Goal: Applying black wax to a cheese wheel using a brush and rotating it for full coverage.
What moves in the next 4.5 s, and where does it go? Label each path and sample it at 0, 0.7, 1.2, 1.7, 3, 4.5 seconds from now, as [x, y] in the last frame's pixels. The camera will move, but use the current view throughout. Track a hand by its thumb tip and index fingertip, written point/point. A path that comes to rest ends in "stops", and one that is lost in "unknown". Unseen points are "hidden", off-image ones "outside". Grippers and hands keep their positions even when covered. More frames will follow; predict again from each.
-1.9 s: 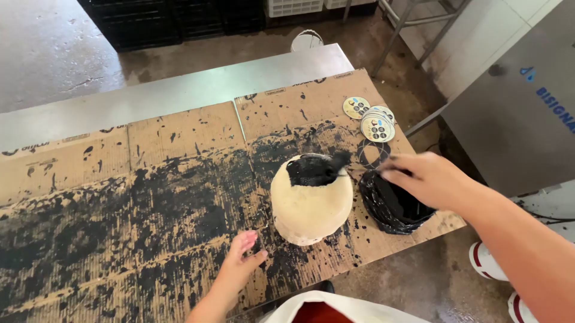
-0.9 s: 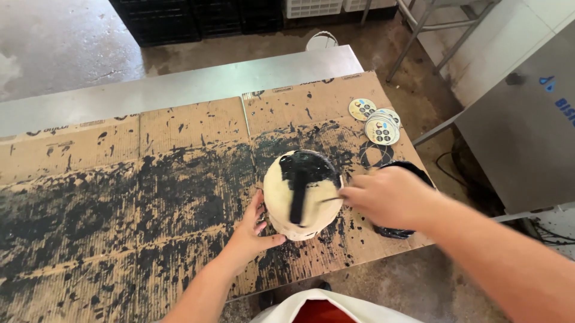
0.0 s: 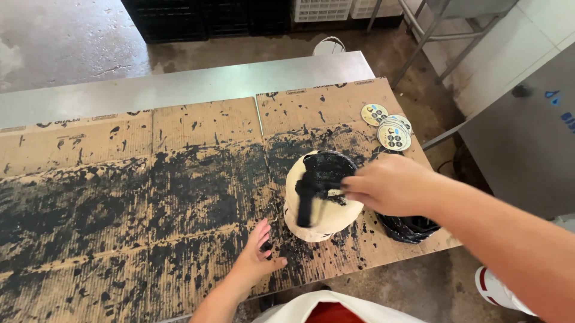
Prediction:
small paint roller: [311, 200] [319, 161] [332, 163] [296, 182] [356, 216] [356, 159]
left hand: [288, 262]/[265, 220] [277, 258]/[257, 225] [276, 260]/[257, 223] [282, 258]/[267, 227] [290, 265]/[273, 235] [309, 227]/[283, 186]
right hand: [348, 197]/[352, 190] [350, 168]/[348, 158] [368, 172]/[365, 164] [334, 186]/[332, 175] [400, 206]/[403, 199] [383, 184]/[375, 184]

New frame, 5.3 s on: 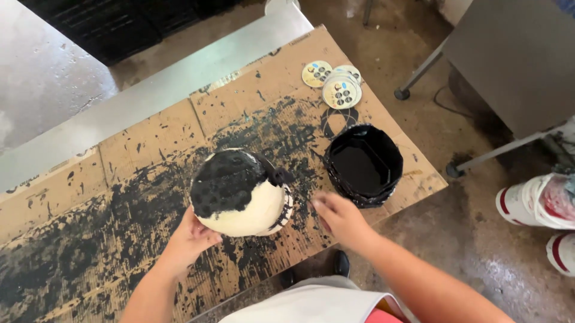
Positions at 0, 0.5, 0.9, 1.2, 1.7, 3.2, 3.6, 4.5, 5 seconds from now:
small paint roller: [287, 181] [289, 179] [292, 190] [282, 172] [282, 178] [273, 194] [284, 175] [357, 163] [356, 163]
left hand: [223, 235]/[209, 198] [220, 237]/[211, 203] [220, 236]/[210, 204] [224, 239]/[213, 204] [225, 239]/[213, 205] [229, 235]/[207, 200] [229, 236]/[208, 201] [232, 235]/[207, 207] [233, 235]/[210, 210]
right hand: [317, 203]/[308, 203] [315, 198]/[314, 221] [313, 210]/[320, 234] [302, 192]/[306, 213] [305, 202]/[309, 227] [303, 234]/[317, 238] [303, 200]/[304, 225] [375, 188]/[378, 195] [367, 170]/[378, 173]

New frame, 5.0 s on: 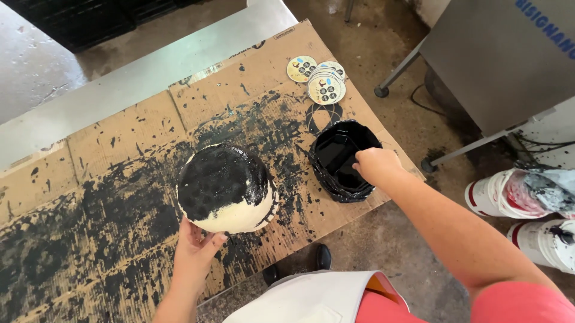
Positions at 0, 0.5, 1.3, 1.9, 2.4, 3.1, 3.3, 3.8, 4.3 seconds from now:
small paint roller: [343, 158] [352, 159] [295, 189] [286, 188] [279, 182] [353, 154] [344, 160] [343, 156] [345, 166]
left hand: [222, 232]/[198, 206] [224, 232]/[205, 207] [229, 236]/[192, 207] [224, 239]/[189, 216] [226, 235]/[199, 210] [225, 233]/[187, 211] [223, 233]/[195, 209] [213, 237]/[181, 209] [184, 226]/[201, 199]
right hand: [354, 165]/[365, 168] [379, 174]/[377, 183] [329, 213]/[323, 212] [311, 217]/[304, 217] [300, 219]/[293, 216] [375, 177]/[372, 178] [359, 167]/[365, 170] [365, 162]/[367, 162] [368, 177]/[361, 182]

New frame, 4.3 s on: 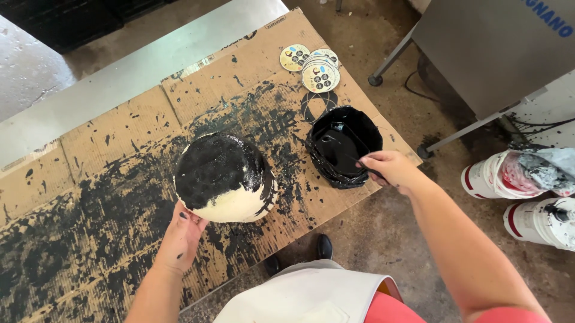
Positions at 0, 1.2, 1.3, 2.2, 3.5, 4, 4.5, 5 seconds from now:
small paint roller: [341, 151] [332, 140] [318, 151] [265, 168] [267, 197] [274, 202] [288, 198] [281, 164]
left hand: [184, 215]/[199, 189] [174, 221]/[189, 190] [175, 223]/[190, 191] [172, 225]/[191, 190] [165, 212]/[180, 187] [160, 191]/[184, 167] [171, 215]/[186, 171] [234, 232]/[194, 196]
right hand: [365, 161]/[358, 166] [363, 162]/[356, 160] [347, 179]/[341, 172] [299, 202]/[294, 190] [302, 237]/[297, 227] [298, 241]/[291, 251] [302, 232]/[298, 226] [304, 190]/[298, 189]

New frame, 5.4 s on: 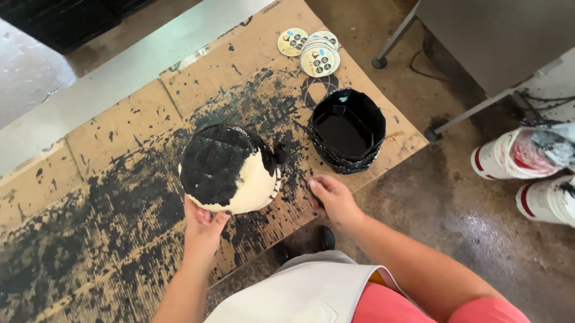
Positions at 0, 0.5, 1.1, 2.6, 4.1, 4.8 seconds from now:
small paint roller: [285, 158] [270, 141] [243, 140] [284, 163] [274, 177] [259, 168]
cheese wheel with black wax: [227, 169] [227, 170] [227, 170] [227, 172] [221, 176] [215, 171]
left hand: [225, 212]/[194, 183] [230, 209]/[189, 187] [237, 210]/[190, 187] [210, 214]/[192, 185] [178, 196]/[187, 173] [194, 217]/[190, 189]
right hand: [313, 185]/[306, 185] [299, 167]/[300, 176] [281, 166]/[279, 157] [298, 200]/[292, 198] [295, 213]/[292, 211] [284, 210]/[289, 200]

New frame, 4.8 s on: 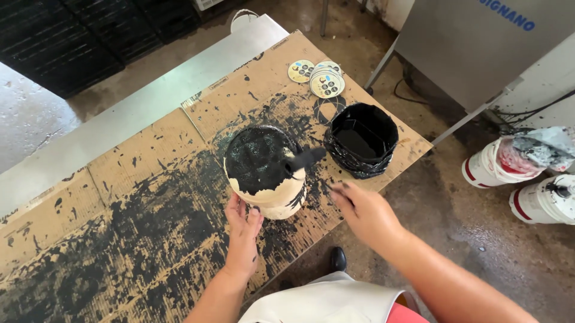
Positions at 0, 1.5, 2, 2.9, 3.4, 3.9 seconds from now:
small paint roller: [306, 162] [315, 160] [314, 138] [309, 175] [308, 186] [310, 190]
left hand: [253, 210]/[237, 192] [264, 214]/[237, 190] [262, 216]/[241, 191] [263, 213]/[240, 191] [263, 218]/[241, 191] [265, 221]/[240, 193]
right hand: [334, 196]/[334, 190] [346, 183]/[339, 185] [348, 169]/[340, 168] [336, 207]/[328, 211] [332, 217]/[323, 229] [329, 221]/[317, 231]

